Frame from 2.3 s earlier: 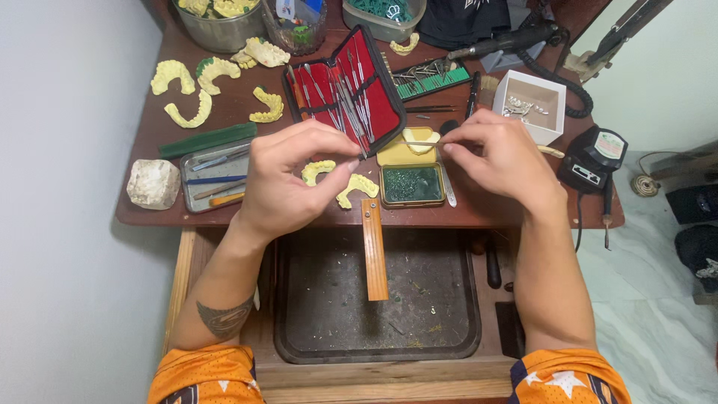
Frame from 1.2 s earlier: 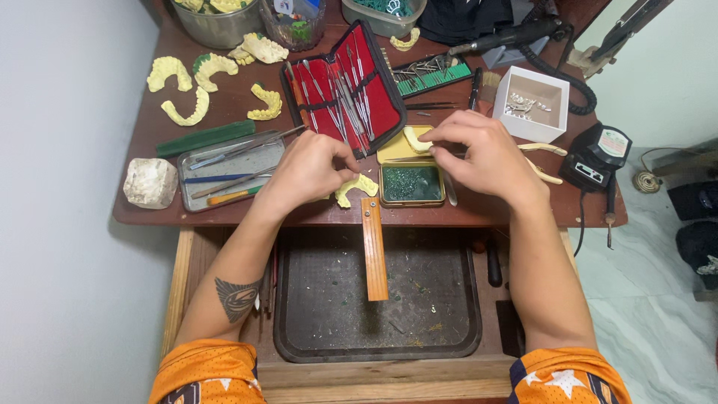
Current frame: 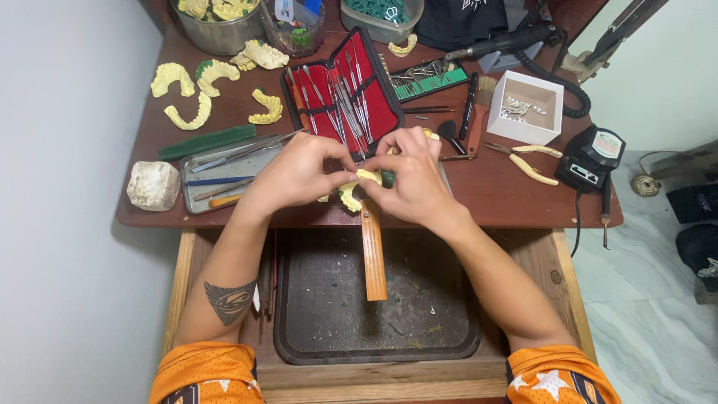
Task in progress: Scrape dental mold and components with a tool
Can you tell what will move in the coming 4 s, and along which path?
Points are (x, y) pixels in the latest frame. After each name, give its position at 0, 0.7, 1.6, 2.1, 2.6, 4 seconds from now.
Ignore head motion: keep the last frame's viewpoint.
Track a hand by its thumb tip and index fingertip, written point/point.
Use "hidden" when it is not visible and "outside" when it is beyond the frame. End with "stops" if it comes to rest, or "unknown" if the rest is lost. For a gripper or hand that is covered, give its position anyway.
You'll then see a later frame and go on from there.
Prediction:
yellow dental mold with two green wax teeth: (358, 185) (412, 210) (257, 126) (284, 137) (299, 142) (392, 268)
left hand: (351, 180)/(353, 177) (413, 220)/(414, 182) (268, 137)/(212, 84) (297, 152)/(265, 110) (313, 159)/(283, 114) (392, 291)/(402, 231)
right hand: (365, 184)/(368, 176) (424, 200)/(421, 190) (361, 123)/(359, 106) (340, 122)/(344, 125) (333, 136)/(341, 128) (515, 280)/(539, 257)

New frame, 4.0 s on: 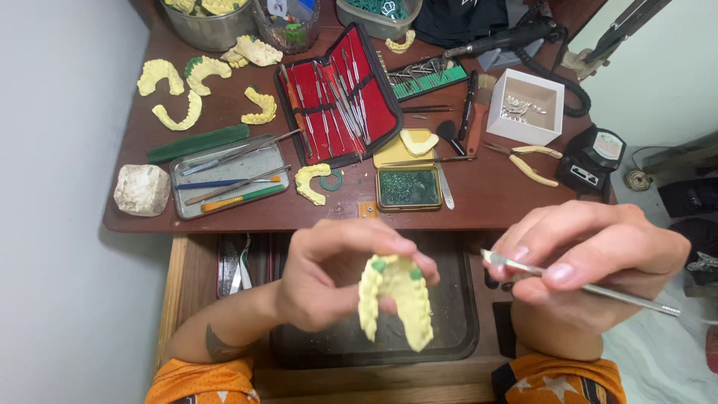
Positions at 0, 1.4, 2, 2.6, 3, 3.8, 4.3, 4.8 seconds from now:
yellow dental mold with two green wax teeth: (396, 294) (373, 211) (373, 205) (373, 211) (375, 211) (379, 217) stops
long silver double-ended wax carver: (581, 285) (481, 205) (476, 216) (476, 224) (478, 226) (479, 238) stops
left hand: (394, 309)/(404, 247) (369, 219)/(380, 183) (371, 212)/(380, 177) (369, 216)/(379, 182) (372, 217)/(383, 181) (376, 227)/(376, 194) (377, 229)/(380, 199) (378, 230)/(380, 199)
right hand: (521, 296)/(547, 275) (409, 203)/(415, 199) (394, 207)/(410, 210) (393, 210)/(403, 216) (394, 206)/(403, 215) (394, 211)/(401, 220) stops

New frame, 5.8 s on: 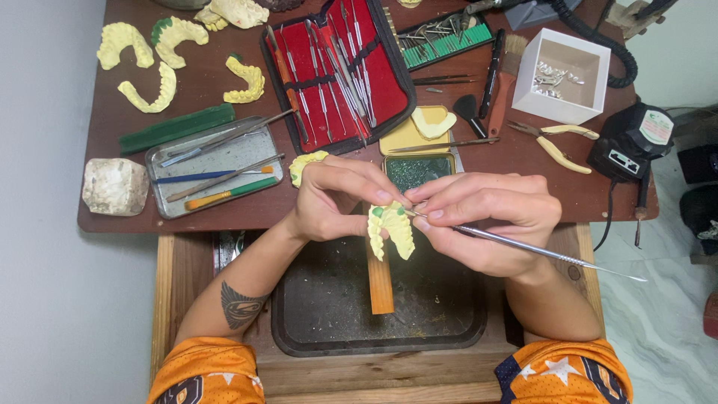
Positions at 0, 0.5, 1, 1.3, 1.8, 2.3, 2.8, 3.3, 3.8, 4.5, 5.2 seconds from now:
long silver double-ended wax carver: (525, 247) (525, 251) (526, 258) (523, 264) (516, 274) (508, 283) (502, 289) (503, 291) (502, 290) (509, 287) (508, 287)
right hand: (411, 222)/(427, 228) (410, 222)/(425, 231) (412, 219)/(424, 233) (412, 222)/(423, 236) (411, 225)/(416, 243) (407, 236)/(412, 241) stops

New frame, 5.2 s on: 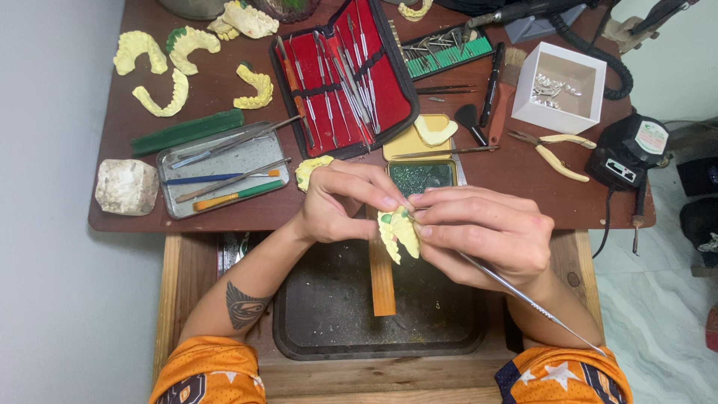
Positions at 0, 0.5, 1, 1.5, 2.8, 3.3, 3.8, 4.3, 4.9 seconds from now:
long silver double-ended wax carver: (507, 286) (512, 283) (509, 286) (517, 278) stops
left hand: (390, 243)/(396, 208) (392, 241)/(394, 200) (392, 238)/(395, 199) (390, 229)/(399, 190) (384, 218)/(407, 188) stops

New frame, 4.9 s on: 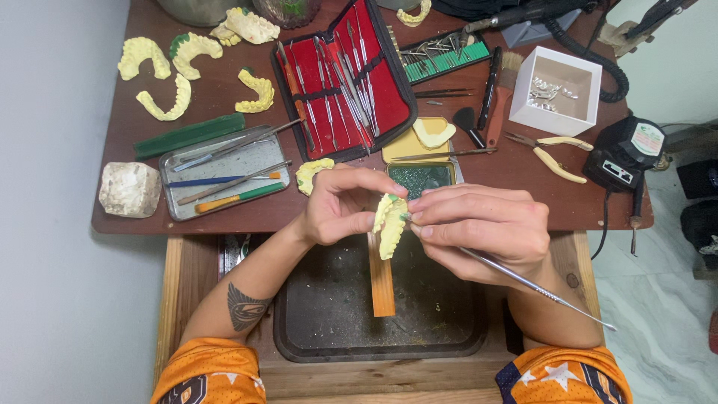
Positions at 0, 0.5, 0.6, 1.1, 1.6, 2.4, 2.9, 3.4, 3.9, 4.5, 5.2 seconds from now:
long silver double-ended wax carver: (512, 273) (514, 274) (517, 274) (512, 275) (512, 275) (514, 273) (527, 248) (527, 255) (528, 257) (531, 247) (529, 256)
left hand: (382, 222)/(402, 189) (383, 222)/(402, 191) (382, 221)/(399, 187) (383, 220)/(404, 189) (384, 219)/(404, 186) (384, 222)/(400, 187) (389, 236)/(394, 197) (390, 240)/(394, 204) (394, 241)/(394, 207) (393, 229)/(399, 193) (394, 232)/(398, 194)
right hand: (413, 237)/(415, 244) (417, 234)/(420, 243) (418, 237)/(422, 243) (415, 240)/(417, 247) (414, 242)/(415, 247) (416, 231)/(419, 240) (418, 222)/(436, 231) (417, 223)/(433, 233) (415, 224)/(429, 235) (422, 220)/(438, 231) (419, 224)/(431, 234)

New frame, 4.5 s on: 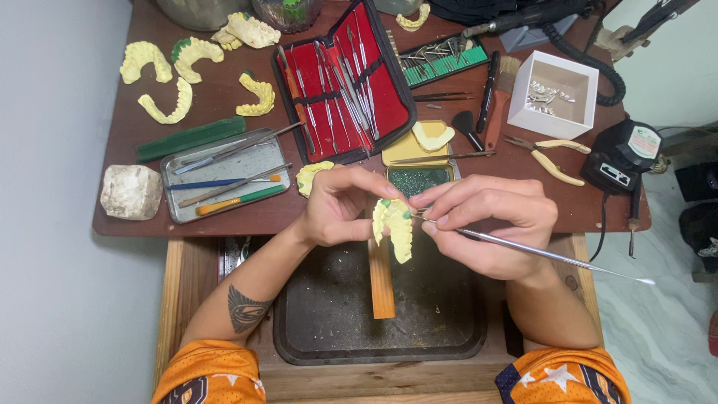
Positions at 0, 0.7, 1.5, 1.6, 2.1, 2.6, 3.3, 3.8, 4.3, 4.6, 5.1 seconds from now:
long silver double-ended wax carver: (530, 248) (527, 257) (521, 278) (518, 280) (515, 281) (514, 281) (514, 283) (513, 285) stops
right hand: (422, 222)/(438, 233) (419, 226)/(431, 236) (418, 230)/(426, 243) (420, 227)/(424, 243) (420, 228)/(424, 244) (421, 227)/(425, 243) (419, 232)/(423, 246) (418, 234)/(422, 248) (422, 231)/(424, 244) (421, 232)/(425, 246) (413, 238)/(419, 247)

